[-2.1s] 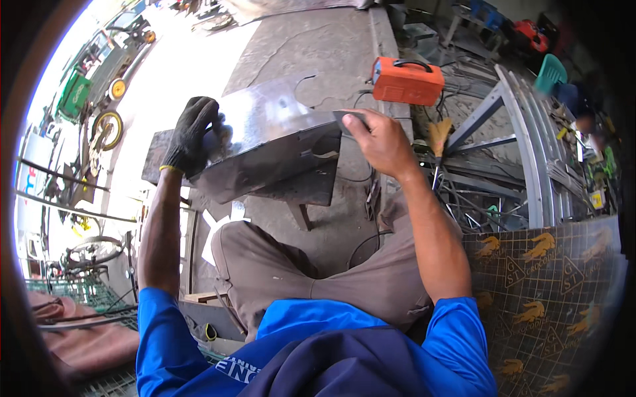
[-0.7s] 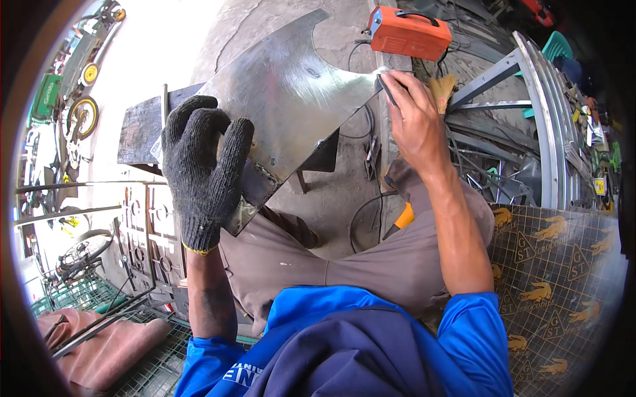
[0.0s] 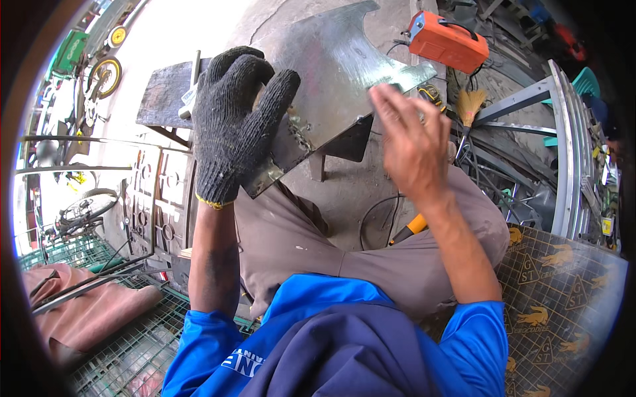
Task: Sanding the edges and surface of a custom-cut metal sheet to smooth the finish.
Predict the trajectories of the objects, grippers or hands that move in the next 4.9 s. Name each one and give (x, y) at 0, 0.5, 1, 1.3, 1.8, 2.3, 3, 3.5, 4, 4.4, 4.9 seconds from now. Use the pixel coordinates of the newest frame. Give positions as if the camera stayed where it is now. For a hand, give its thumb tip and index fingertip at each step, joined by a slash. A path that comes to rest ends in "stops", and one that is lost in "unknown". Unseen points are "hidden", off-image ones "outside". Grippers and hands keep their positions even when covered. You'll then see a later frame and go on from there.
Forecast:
small dark piece of sandpaper: (390, 91) (353, 117) (348, 119) (383, 98) (352, 111) (335, 128) (386, 89) (324, 139) (357, 102) (354, 106) (333, 127)
left hand: (285, 84)/(267, 80) (280, 80)/(264, 76) (282, 79)/(265, 76) (290, 77)/(263, 73) (281, 74)/(260, 72) (284, 77)/(260, 74) (286, 77)/(262, 74) (284, 84)/(260, 83) (281, 97)/(265, 89) (284, 101)/(267, 92) (290, 103)/(270, 95)
right hand: (379, 131)/(360, 102) (367, 140)/(348, 114) (362, 146)/(344, 122) (382, 126)/(372, 101) (361, 135)/(351, 113) (350, 148)/(338, 123) (376, 119)/(369, 94) (342, 158)/(328, 132) (345, 146)/(342, 115) (356, 136)/(354, 109) (343, 147)/(343, 122)

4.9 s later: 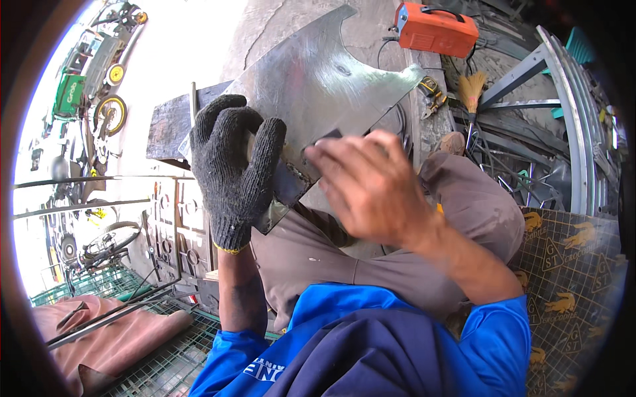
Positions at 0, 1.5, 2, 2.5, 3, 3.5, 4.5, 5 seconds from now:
small dark piece of sandpaper: (326, 141) (320, 147) (361, 96) (397, 77) (385, 86) (333, 120) (400, 89) (391, 102)
left hand: (278, 126)/(257, 120) (262, 119)/(252, 113) (261, 122)/(251, 116) (259, 118)/(252, 113) (259, 113)/(246, 111) (263, 113)/(249, 112) stops
right hand: (339, 160)/(336, 134) (330, 170)/(328, 141) (354, 128)/(351, 109) (384, 103)/(380, 82) (392, 94)/(389, 74) (350, 134)/(342, 112) (390, 116)/(391, 95) (392, 119)/(391, 94)

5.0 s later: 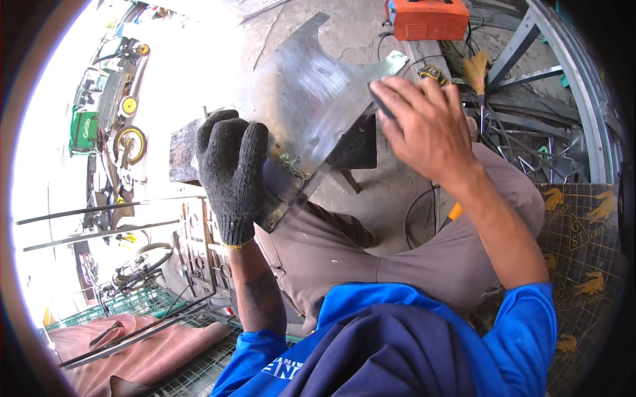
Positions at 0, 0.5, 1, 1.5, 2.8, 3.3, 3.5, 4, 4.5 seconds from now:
small dark piece of sandpaper: (381, 99) (374, 88) (395, 82) (376, 75) (371, 94) (369, 87) (359, 99) (360, 100) (364, 93)
left hand: (261, 131)/(253, 133) (255, 129)/(249, 125) (250, 130)/(248, 116) (242, 125)/(242, 110) (242, 128)/(240, 109) (259, 129)/(248, 123) (254, 128)/(245, 123) stops
right hand: (385, 115)/(379, 91) (388, 108)/(375, 91) (392, 87)/(382, 67) (377, 83)/(363, 78) (394, 90)/(370, 83) (386, 96)/(373, 91) (377, 109)/(362, 106) (370, 100)/(360, 97) (369, 98)/(359, 85)

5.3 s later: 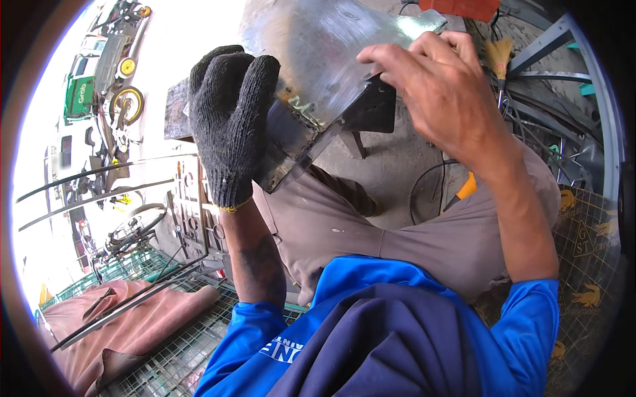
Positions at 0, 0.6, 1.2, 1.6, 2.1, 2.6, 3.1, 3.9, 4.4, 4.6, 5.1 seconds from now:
small dark piece of sandpaper: (379, 71) (454, 38) (425, 37) (411, 49) (412, 61) (398, 65) (399, 63) (394, 58) (429, 62) (437, 59) (416, 63)
left hand: (274, 66)/(257, 68) (273, 62)/(253, 61) (269, 61)/(253, 60) (276, 64)/(256, 63) (270, 61)/(255, 62) (276, 62)/(258, 64) (278, 61)/(258, 60) (272, 58)/(255, 58) stops
right hand: (386, 77)/(367, 65) (445, 33)/(439, 20) (435, 24)/(432, 20) (411, 61)/(413, 47) (415, 79)/(413, 61) (399, 81)/(384, 43) (397, 70)/(388, 35) (394, 79)/(384, 44) (443, 30)/(390, 30) (451, 21)/(397, 23) (401, 67)/(389, 56)

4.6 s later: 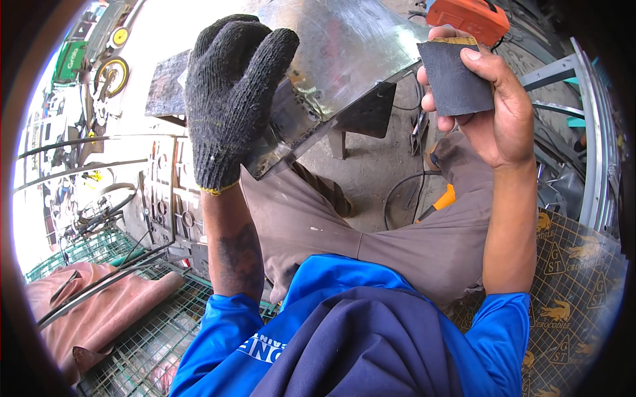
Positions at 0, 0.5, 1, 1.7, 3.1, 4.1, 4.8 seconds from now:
small dark piece of sandpaper: (455, 77) (433, 76) (403, 81) (402, 90) (414, 84) (406, 77) (402, 85)
left hand: (297, 45)/(269, 38) (274, 52)/(272, 35) (293, 37)/(278, 40) (292, 33)/(275, 42) (293, 34)/(276, 40) (284, 30)/(271, 35) (296, 32)/(278, 40)
right hand: (480, 47)/(423, 35) (417, 78)/(408, 64) (400, 86)/(387, 74) (420, 98)/(388, 75) (425, 90)/(396, 70) (416, 79)/(391, 68) (419, 90)/(384, 76)

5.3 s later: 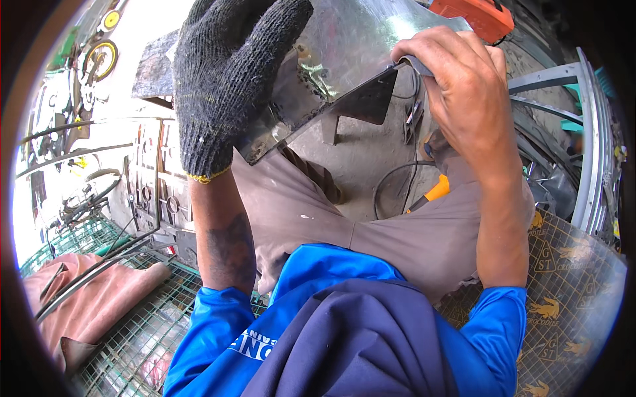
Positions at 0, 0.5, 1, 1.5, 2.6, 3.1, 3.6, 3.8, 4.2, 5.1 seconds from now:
small dark piece of sandpaper: (413, 65) (410, 59) (405, 65) (411, 57) (409, 61) (414, 57) (406, 60) (403, 60) (406, 58) (444, 52)
left hand: (304, 6)/(283, 13) (291, 9)/(273, 15) outside/(283, 12) (314, 11)/(285, 20) (282, 1)/(268, 9) (271, 24)/(264, 13) outside/(284, 11) (291, 18)/(281, 3) (297, 4)/(276, 11) outside/(277, 5)
right hand: (430, 70)/(403, 54) (423, 68)/(393, 53) (415, 72)/(384, 62) (417, 61)/(391, 51) (408, 63)/(389, 51) (403, 67)/(386, 50) (404, 67)/(378, 51) (404, 68)/(379, 54) (398, 66)/(381, 53) (443, 52)/(436, 38)

